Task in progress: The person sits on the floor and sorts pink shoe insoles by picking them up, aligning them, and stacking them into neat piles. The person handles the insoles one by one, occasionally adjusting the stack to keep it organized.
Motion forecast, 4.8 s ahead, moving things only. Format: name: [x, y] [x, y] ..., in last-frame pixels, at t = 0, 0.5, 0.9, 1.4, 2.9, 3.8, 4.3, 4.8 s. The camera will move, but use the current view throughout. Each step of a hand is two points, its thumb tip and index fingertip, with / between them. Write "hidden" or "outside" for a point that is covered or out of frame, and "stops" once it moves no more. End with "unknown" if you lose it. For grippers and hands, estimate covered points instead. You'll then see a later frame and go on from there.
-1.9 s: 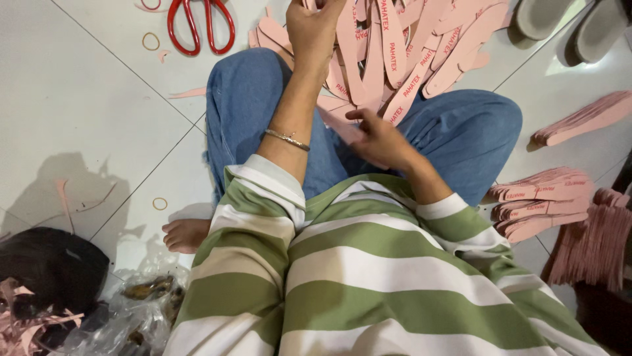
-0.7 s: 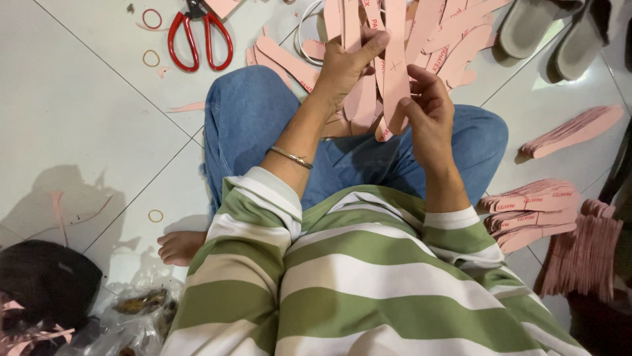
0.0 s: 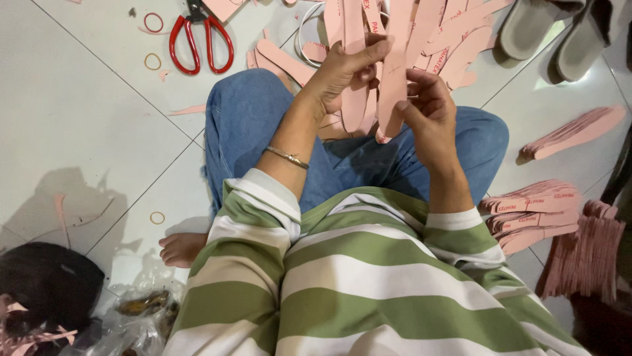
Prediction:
stack of pink insoles: [353, 49] [337, 63] [329, 56] [325, 56] [332, 47] [329, 44] [327, 47] [375, 58]
pink insole with cross mark: [394, 67] [379, 57] hidden hidden hidden hidden hidden hidden
pink insole: hidden hidden hidden hidden [430, 1] [412, 28] [445, 27] [404, 91]
left hand: [383, 46]/[388, 42] [354, 31]/[365, 39] [348, 32]/[353, 33] [343, 35]/[350, 34] [355, 38]/[358, 35] [349, 30]/[349, 30] [346, 28]/[351, 23] [391, 79]/[389, 77]
right hand: [401, 101]/[407, 74] [414, 90]/[426, 76] [369, 82]/[373, 57] [424, 66]/[472, 60] [403, 47]/[430, 10] [426, 68]/[453, 33] [437, 65]/[436, 50] [428, 76]/[419, 63]

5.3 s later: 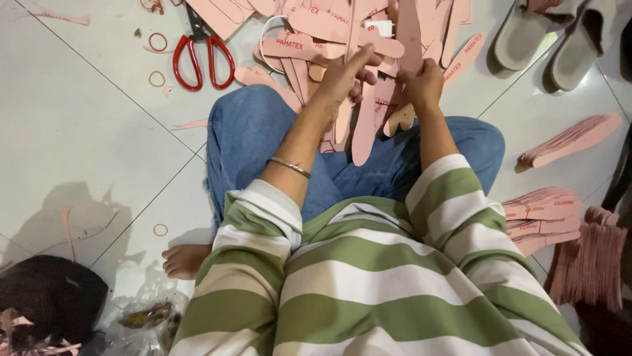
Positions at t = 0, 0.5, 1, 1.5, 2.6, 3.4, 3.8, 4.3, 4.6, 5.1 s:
stack of pink insoles: [350, 64] [356, 72] [380, 93] [366, 79] [376, 75] [378, 64] [350, 75] [346, 66] [369, 74] [365, 72]
pink insole: [410, 40] [464, 58] [385, 90] hidden hidden hidden hidden hidden hidden hidden
pink printed insole: hidden hidden hidden [439, 59] [380, 68] hidden hidden hidden hidden hidden
pink printed insole: hidden hidden hidden hidden hidden hidden hidden [439, 61] [405, 86] [399, 58]
left hand: [370, 49]/[376, 66] [352, 26]/[388, 66] [390, 57]/[408, 98] [374, 35]/[407, 77] [353, 31]/[400, 42] [386, 52]/[399, 50] [340, 38]/[353, 48] [368, 50]/[370, 60] [389, 62]/[391, 78] [389, 62]/[390, 65]
right hand: [402, 69]/[416, 63] [530, 37]/[520, 33] [434, 52]/[442, 27] [432, 77]/[442, 46] [384, 99]/[406, 59] [371, 111]/[385, 73] [397, 77]/[411, 60] [429, 72]/[434, 60] [402, 94]/[403, 93] [397, 97]/[409, 74]

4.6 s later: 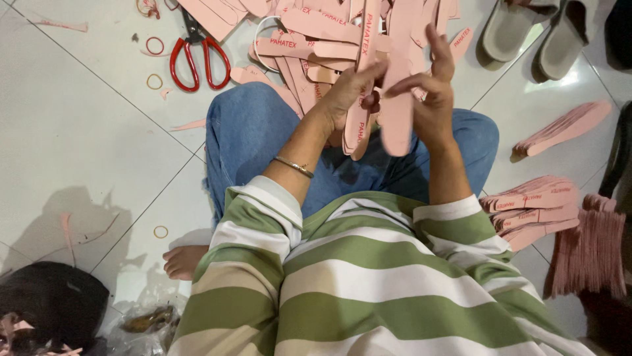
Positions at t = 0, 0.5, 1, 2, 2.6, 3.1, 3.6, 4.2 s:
stack of pink insoles: [362, 74] [358, 72] [373, 69] [363, 76] [313, 73] [316, 61] [314, 50] [313, 44]
pink insole: [358, 150] [358, 150] [358, 150] [358, 150] [358, 150] [358, 150] [362, 94] hidden
pink printed insole: [398, 84] [390, 57] [376, 61] hidden hidden hidden hidden hidden
pink insole: hidden hidden hidden hidden [441, 48] [450, 48] [443, 22] [443, 22]
left hand: [381, 62]/[384, 78] [381, 61]/[382, 65] [384, 69]/[407, 76] [383, 79]/[398, 79] [324, 50]/[324, 42] [328, 44]/[325, 34] [330, 38]/[324, 27] [328, 32]/[322, 26]
right hand: [396, 92]/[396, 91] [390, 95]/[401, 72] [379, 102]/[391, 79] [389, 113]/[396, 88] [412, 63]/[430, 44] [387, 92]/[412, 67] [358, 112]/[352, 79] [336, 140]/[324, 131]

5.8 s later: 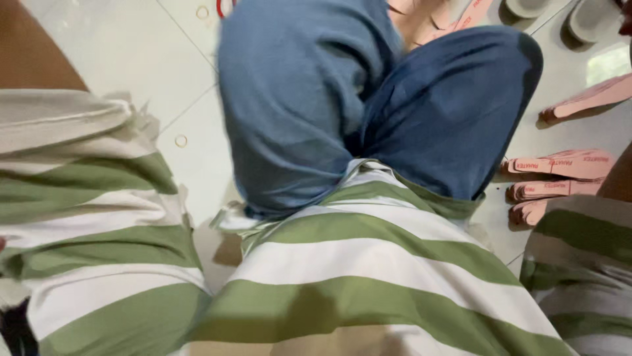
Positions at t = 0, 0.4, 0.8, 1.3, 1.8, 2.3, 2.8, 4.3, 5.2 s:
stack of pink insoles: hidden hidden [329, 35] [339, 48] [304, 62] [300, 77] hidden [400, 9] [416, 57]
pink insole: hidden hidden hidden [517, 18] [436, 54] [474, 25] hidden [509, 20] [456, 55]

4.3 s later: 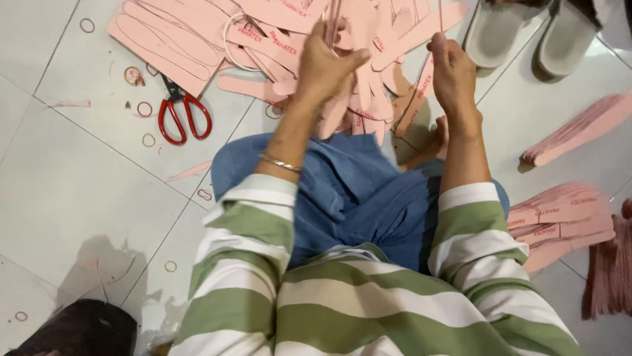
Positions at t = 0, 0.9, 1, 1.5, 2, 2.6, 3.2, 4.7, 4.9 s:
stack of pink insoles: [334, 40] [363, 79] [363, 78] [362, 78] [354, 74] [346, 71] [354, 71] [359, 74] [360, 74]
pink insole: [440, 22] [400, 73] [400, 74] [414, 74] [404, 62] [380, 69] [385, 61] [375, 74] [373, 79]
pink printed insole: hidden [379, 78] [380, 78] [388, 75] [422, 61] [434, 49] [413, 69] [412, 68] [394, 78]
left hand: [364, 49]/[339, 32] [382, 64]/[386, 54] [383, 65]/[385, 56] [389, 66]/[385, 59] [379, 50]/[381, 63] [366, 43]/[365, 35] [382, 57]/[383, 55] [373, 53]/[373, 52] [375, 54]/[377, 51]
right hand: [441, 35]/[429, 47] [408, 67]/[405, 51] [408, 68]/[406, 52] [427, 60]/[427, 43] [419, 58]/[420, 48] [445, 52]/[438, 44] [443, 48]/[448, 33] [423, 60]/[419, 75] [397, 76]/[399, 87]

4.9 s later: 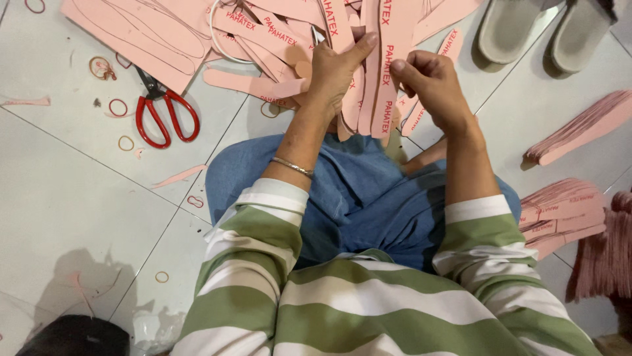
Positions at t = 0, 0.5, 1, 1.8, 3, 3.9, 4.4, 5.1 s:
stack of pink insoles: [355, 59] [363, 66] [405, 64] [426, 64] [366, 66] [366, 67] [338, 53] [323, 56]
pink printed insole: [392, 64] [366, 66] hidden hidden hidden hidden hidden hidden
left hand: [373, 38]/[374, 33] [366, 39]/[383, 36] [362, 30]/[366, 34] [401, 73]/[387, 24] [363, 36]/[355, 32] [376, 45]/[382, 59] [352, 30]/[355, 46] [334, 31]/[329, 33]
right hand: [396, 62]/[396, 74] [420, 45]/[407, 33] [419, 48]/[404, 47] [419, 55]/[411, 29] [370, 75]/[372, 43] [386, 85]/[387, 33] [363, 78]/[377, 31] [355, 102]/[351, 69]

